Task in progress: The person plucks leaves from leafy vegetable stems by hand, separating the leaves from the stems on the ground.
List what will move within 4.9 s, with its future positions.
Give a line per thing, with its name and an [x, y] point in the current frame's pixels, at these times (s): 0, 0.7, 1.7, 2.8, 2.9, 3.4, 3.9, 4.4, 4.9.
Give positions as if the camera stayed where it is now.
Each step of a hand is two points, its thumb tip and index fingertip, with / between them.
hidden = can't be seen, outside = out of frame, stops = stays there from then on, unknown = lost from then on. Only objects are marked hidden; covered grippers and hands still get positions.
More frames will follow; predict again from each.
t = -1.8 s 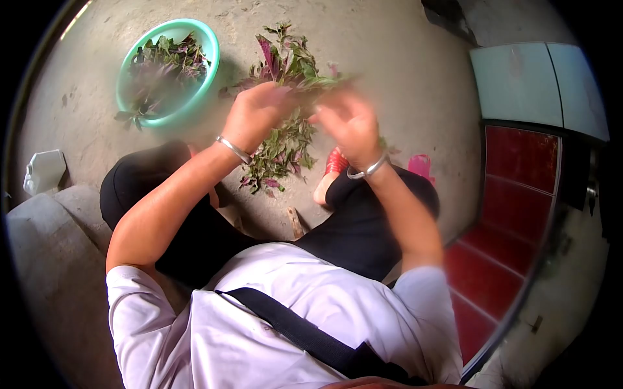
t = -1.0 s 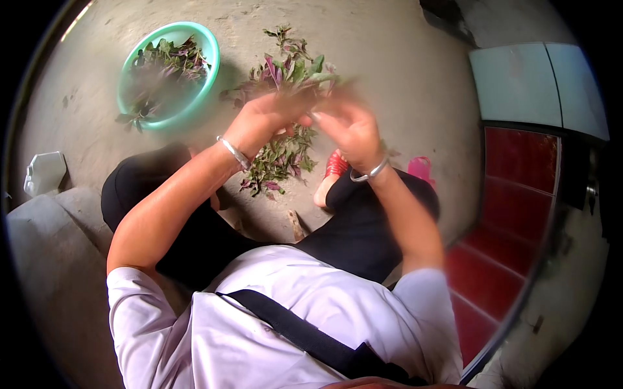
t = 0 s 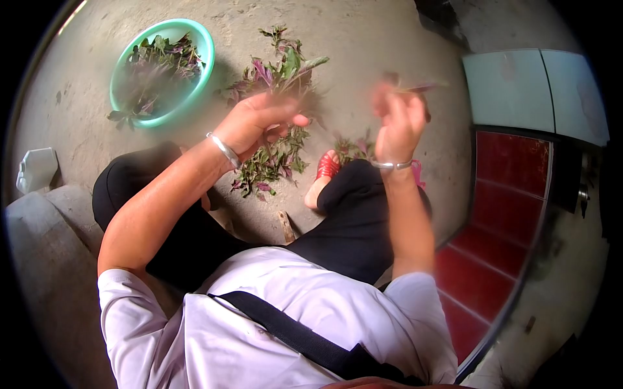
green and purple leafy sprig: [285, 80] [301, 93] [294, 93] [289, 90] [286, 89] [286, 92] [280, 91] [280, 86] [297, 89]
left hand: [293, 103]/[296, 105] [302, 117]/[308, 114] [289, 106]/[292, 112] [285, 105]/[284, 116] [283, 104]/[285, 114] [286, 106]/[292, 116] [287, 102]/[292, 112] [294, 104]/[297, 106] [280, 105]/[287, 100]
right hand: [390, 94]/[389, 90] [317, 126]/[321, 120] [357, 100]/[348, 99] [370, 97]/[366, 87] [375, 95]/[371, 85] [326, 116]/[324, 104] [336, 113]/[331, 114] [313, 128]/[312, 115] [336, 113]/[334, 109]

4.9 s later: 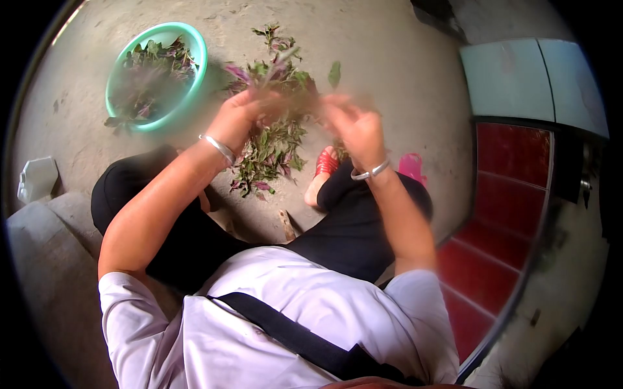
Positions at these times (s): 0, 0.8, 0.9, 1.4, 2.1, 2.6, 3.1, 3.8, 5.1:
green and purple leafy sprig: [287, 86] [280, 82] [283, 79] [311, 79] [320, 95] [336, 90] [334, 79] [328, 85] [298, 88]
left hand: [271, 103]/[278, 97] [291, 110]/[305, 90] [292, 111]/[306, 94] [282, 109]/[291, 100] [268, 87]/[286, 91] [268, 89]/[278, 93] [292, 117]/[298, 114] [300, 129]/[304, 132] [297, 121]/[301, 118]
right hand: [328, 108]/[326, 103] [299, 132]/[294, 120] [295, 131]/[291, 120] [300, 123]/[303, 117] [316, 119]/[315, 108] [325, 113]/[326, 102] [324, 104]/[322, 102] [331, 103]/[327, 99] [306, 126]/[308, 121]

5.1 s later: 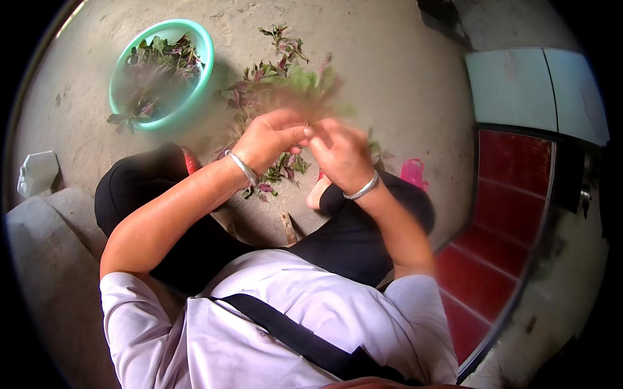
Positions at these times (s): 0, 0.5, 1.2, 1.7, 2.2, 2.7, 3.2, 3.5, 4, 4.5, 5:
green and purple leafy sprig: [310, 95] [311, 94] [302, 83] [322, 100] [375, 123] hidden hidden hidden hidden hidden hidden
green and purple leafy sprig: hidden hidden hidden hidden hidden hidden [288, 99] [306, 84] [348, 82] [344, 89] [353, 105]
left hand: [307, 128]/[310, 126] [301, 120]/[307, 123] [290, 103]/[300, 106] [305, 120]/[316, 124] [290, 178]/[290, 168] [273, 197]/[276, 183] [259, 183]/[267, 165] [263, 173]/[270, 155] [289, 128]/[290, 125] [292, 125]/[290, 121] [275, 95]/[282, 103]
right hand: [316, 135]/[318, 129] [323, 128]/[321, 128] [333, 123]/[325, 117] [312, 124]/[312, 116] [379, 134]/[382, 135] [341, 124]/[341, 122] [292, 101]/[293, 101] [304, 87]/[304, 87] [340, 96]/[330, 94] [341, 96]/[330, 96] [345, 105]/[332, 94]

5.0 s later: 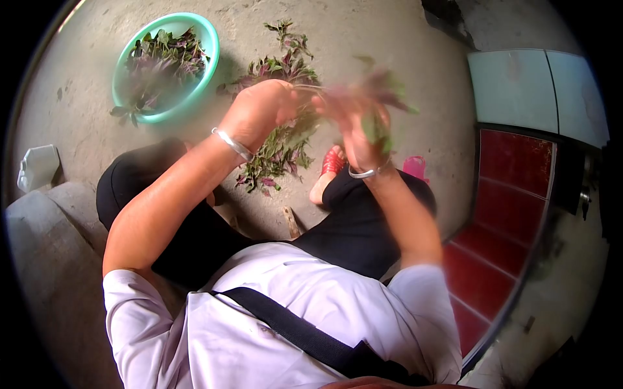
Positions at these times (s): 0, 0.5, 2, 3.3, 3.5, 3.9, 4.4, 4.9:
green and purple leafy sprig: [362, 99] [396, 99] [323, 81] [299, 71] [287, 66] [282, 62] [287, 63] [301, 96]
left hand: [284, 87]/[291, 95] [287, 109]/[284, 106] [305, 99]/[312, 90] [298, 91]/[306, 95] [286, 79]/[297, 84] [282, 71]/[288, 78] [289, 98]/[296, 90] [274, 74]/[274, 74]
right hand: [354, 99]/[342, 89] [377, 99]/[375, 84] [318, 114]/[323, 103] [328, 106]/[326, 104] [333, 105]/[334, 105] [324, 115]/[322, 117] [328, 118]/[328, 114] [334, 105]/[328, 107]

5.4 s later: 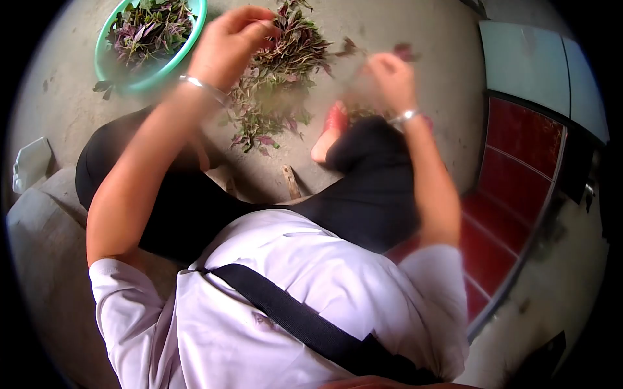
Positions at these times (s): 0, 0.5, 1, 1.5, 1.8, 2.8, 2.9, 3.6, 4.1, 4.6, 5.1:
green and purple leafy sprig: hidden hidden [293, 28] [317, 28] [338, 10] [349, 16] [345, 20] [337, 26] [311, 27] [288, 6] [304, 15]
left hand: [268, 25]/[274, 20] outside [210, 1]/[221, 3] [219, 0]/[230, 3] [241, 21]/[251, 18] [305, 28]/[324, 29] [307, 28]/[325, 30] [322, 76]/[323, 47] [300, 53]/[313, 66] [298, 44]/[320, 53] [310, 55]/[327, 63]
right hand: [371, 63]/[367, 67] [349, 87]/[350, 87] [286, 37]/[292, 41] [317, 41]/[316, 46] [335, 25]/[329, 25] [340, 47]/[340, 33] [342, 47]/[338, 39] [362, 43]/[349, 36] [373, 49]/[374, 40] [337, 66]/[341, 42] [387, 44]/[399, 17]

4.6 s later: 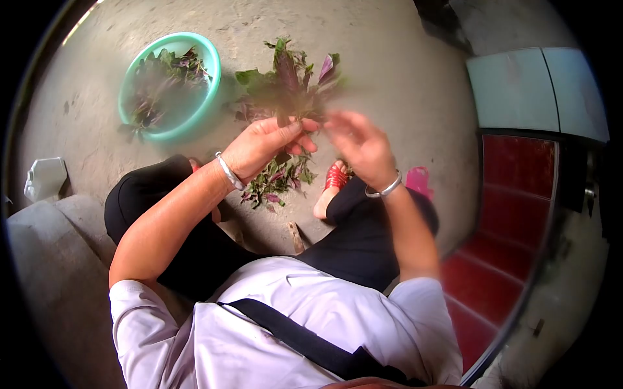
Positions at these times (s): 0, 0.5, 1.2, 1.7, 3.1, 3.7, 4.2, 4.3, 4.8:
green and purple leafy sprig: [290, 89] [302, 98] [297, 90] [319, 112] [367, 104] [308, 108] [346, 108] [372, 107] [372, 171]
left hand: [298, 123]/[316, 128] [307, 132]/[321, 136] [299, 120]/[319, 129] [314, 143]/[326, 153] [290, 126]/[294, 133] [297, 110]/[319, 121] [305, 147]/[310, 151] [299, 155]/[301, 156] [282, 194]/[280, 173]
right hand: [328, 139]/[332, 117] [363, 122]/[372, 96] [362, 134]/[368, 117] [328, 124]/[326, 129] [378, 103]/[368, 95] [300, 129]/[300, 129] [342, 109]/[336, 116] [358, 107]/[353, 114] [379, 168]/[387, 168]

